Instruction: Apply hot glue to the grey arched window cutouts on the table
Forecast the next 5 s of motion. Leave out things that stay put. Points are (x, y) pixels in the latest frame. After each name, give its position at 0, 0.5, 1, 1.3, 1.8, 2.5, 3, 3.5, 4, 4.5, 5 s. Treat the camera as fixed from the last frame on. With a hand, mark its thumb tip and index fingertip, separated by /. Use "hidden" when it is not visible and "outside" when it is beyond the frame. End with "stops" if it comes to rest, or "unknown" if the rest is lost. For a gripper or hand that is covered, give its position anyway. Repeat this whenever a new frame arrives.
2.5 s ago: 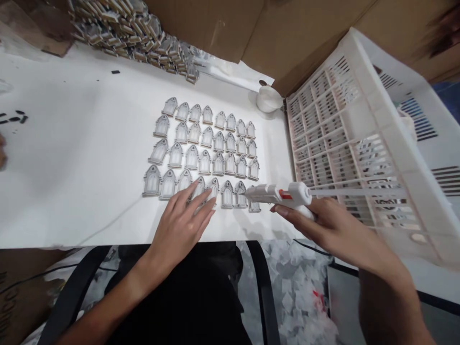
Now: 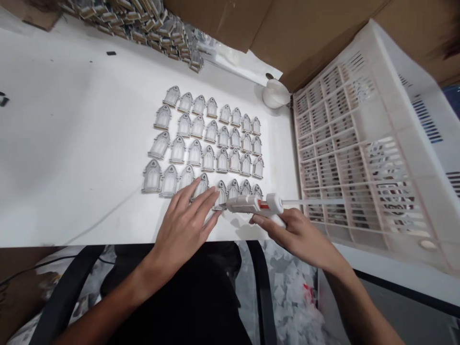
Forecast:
white hot glue gun: (255, 204) (257, 204) (258, 205) (258, 205) (248, 207) (267, 205) (244, 193) (241, 196) (238, 196) (244, 191) (239, 207)
grey arched window cutout: (202, 185) (202, 185) (202, 185) (202, 185) (202, 185) (199, 182) (203, 197) stops
left hand: (217, 212)/(222, 193) (217, 212)/(223, 197) (216, 212)/(223, 198) (216, 212)/(223, 198) (216, 212)/(223, 197) (205, 215)/(213, 190) (194, 218)/(204, 202) (196, 214)/(203, 201) stops
right hand: (255, 218)/(273, 239) (257, 217)/(266, 236) (258, 217)/(263, 234) (257, 218)/(281, 238) (254, 221)/(288, 237) (268, 222)/(279, 234) (241, 210)/(270, 227) (237, 207)/(248, 221) (236, 208)/(266, 226) (242, 209)/(279, 226) (239, 220)/(261, 239)

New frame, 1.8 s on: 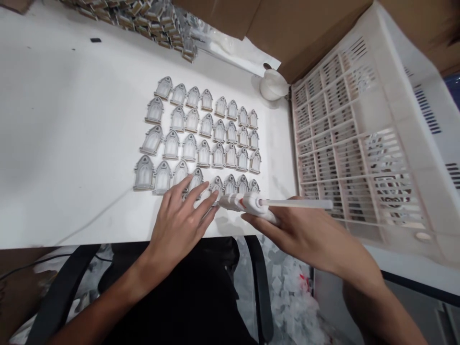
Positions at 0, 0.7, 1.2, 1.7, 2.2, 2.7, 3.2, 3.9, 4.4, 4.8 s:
white hot glue gun: (244, 203) (263, 201) (240, 188) (236, 192) (234, 192) (240, 187) (235, 203) (228, 207) (258, 200) (253, 198)
grey arched window cutout: (196, 181) (194, 179) (199, 194) (200, 194) (199, 194) (198, 193) (198, 193) (198, 192) (201, 190) (201, 190)
grey arched window cutout: (180, 174) (180, 174) (180, 174) (180, 174) (180, 174) (180, 174) (180, 174) (180, 174) (180, 174) (182, 188)
left hand: (212, 209)/(219, 194) (201, 212)/(208, 187) (189, 215)/(199, 199) (192, 211)/(199, 197) (192, 212)/(199, 197) (192, 212)/(198, 198) (193, 211)/(198, 198) (193, 212)/(198, 198) (197, 207)/(201, 190) (184, 218)/(191, 195)
right hand: (250, 217)/(285, 232) (264, 218)/(275, 229) (237, 206)/(266, 222) (233, 203)/(244, 217) (232, 204)/(262, 222) (238, 206)/(275, 222) (235, 217)/(257, 235) (231, 225)/(264, 238) (254, 220)/(288, 241) (247, 218)/(269, 234)

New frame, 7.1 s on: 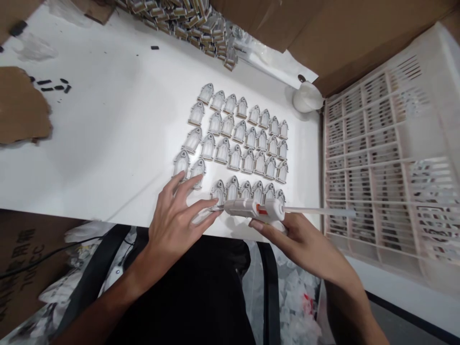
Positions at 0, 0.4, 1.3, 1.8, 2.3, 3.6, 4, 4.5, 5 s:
white hot glue gun: (255, 209) (254, 210) (290, 210) (293, 207) (256, 202) (239, 201) (239, 198) (245, 202) (245, 212)
grey arched window cutout: (198, 172) (198, 172) (198, 172) (202, 173) (199, 199) (196, 201) (193, 202) (187, 207) (188, 208)
left hand: (214, 209)/(216, 201) (213, 209)/(216, 202) (213, 206)/(216, 196) (207, 202)/(212, 178) (199, 223)/(211, 202) (207, 217)/(209, 174) (208, 217)/(209, 174) (209, 220)/(209, 176) (211, 219)/(211, 178)
right hand: (255, 222)/(267, 237) (253, 225)/(288, 242) (285, 229)/(298, 248) (287, 220)/(278, 223) (255, 222)/(253, 223) (236, 214)/(249, 230) (235, 213)/(261, 231) (239, 216)/(273, 234) (239, 225)/(252, 241)

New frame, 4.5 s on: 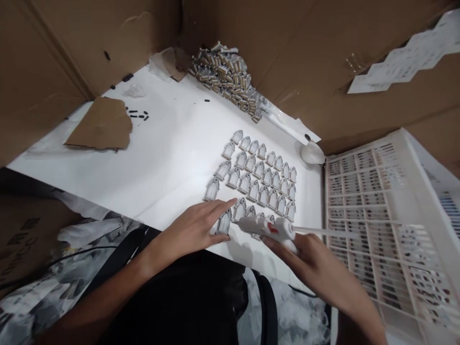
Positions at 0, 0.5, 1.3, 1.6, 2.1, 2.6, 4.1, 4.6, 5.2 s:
white hot glue gun: (269, 228) (265, 238) (261, 239) (259, 241) (272, 237) (323, 239) (297, 231) (250, 227) (241, 225)
grey arched window cutout: (224, 222) (225, 223) (225, 222) (225, 223) (223, 222) (222, 205) (207, 191) (227, 200) (227, 200)
grey arched window cutout: (212, 190) (212, 190) (212, 190) (212, 190) (212, 190) (212, 190) hidden (210, 205) (211, 206)
left hand: (232, 239)/(240, 200) (233, 238)/(241, 202) (233, 238)/(241, 203) (232, 238)/(240, 203) (230, 237)/(239, 203) (228, 216)/(234, 188) (212, 203)/(213, 173) (212, 217)/(218, 186) (210, 217)/(221, 189)
right hand: (265, 239)/(291, 262) (261, 249)/(267, 268) (259, 253)/(276, 272) (259, 254)/(267, 266) (275, 255)/(276, 258) (318, 241)/(297, 240) (295, 244)/(276, 235) (248, 239)/(237, 235) (237, 236)/(227, 230)

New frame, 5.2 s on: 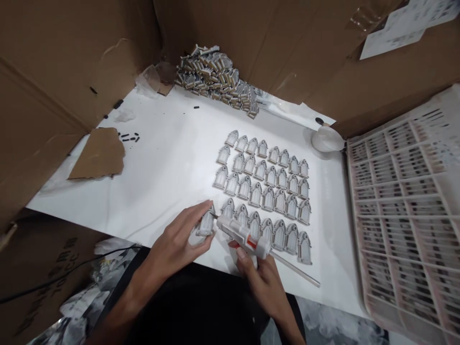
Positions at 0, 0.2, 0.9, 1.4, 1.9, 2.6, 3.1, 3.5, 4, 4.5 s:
white hot glue gun: (244, 237) (245, 239) (244, 241) (243, 243) (241, 236) (251, 244) (248, 242) (249, 241) (247, 244) (244, 248)
right hand: (238, 251)/(230, 242) (237, 253)/(230, 241) (236, 254)/(228, 242) (235, 255)/(226, 242) (238, 254)/(236, 259) (245, 254)/(236, 260) (242, 254)/(241, 275) (241, 255)/(241, 276) (242, 257)/(236, 263) (241, 266)/(236, 261)

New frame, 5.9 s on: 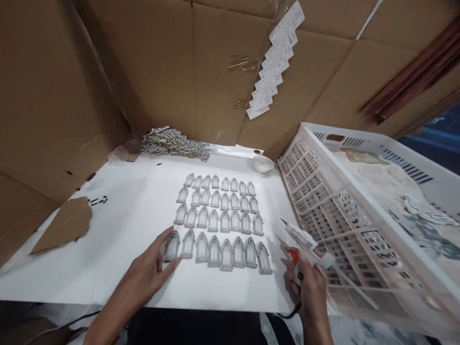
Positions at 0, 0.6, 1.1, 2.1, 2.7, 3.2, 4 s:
white hot glue gun: (310, 249) (310, 249) (296, 232) (197, 209) (200, 205) (195, 202) (199, 209)
left hand: (176, 257)/(170, 230) (177, 222)/(171, 207) (183, 210)/(181, 203) (185, 219)/(185, 209) stops
right hand: (299, 250)/(288, 249) (299, 252)/(287, 250) (285, 240)/(275, 243) (195, 213)/(208, 229) (197, 211)/(212, 227) (194, 209)/(212, 219) (195, 218)/(212, 232)

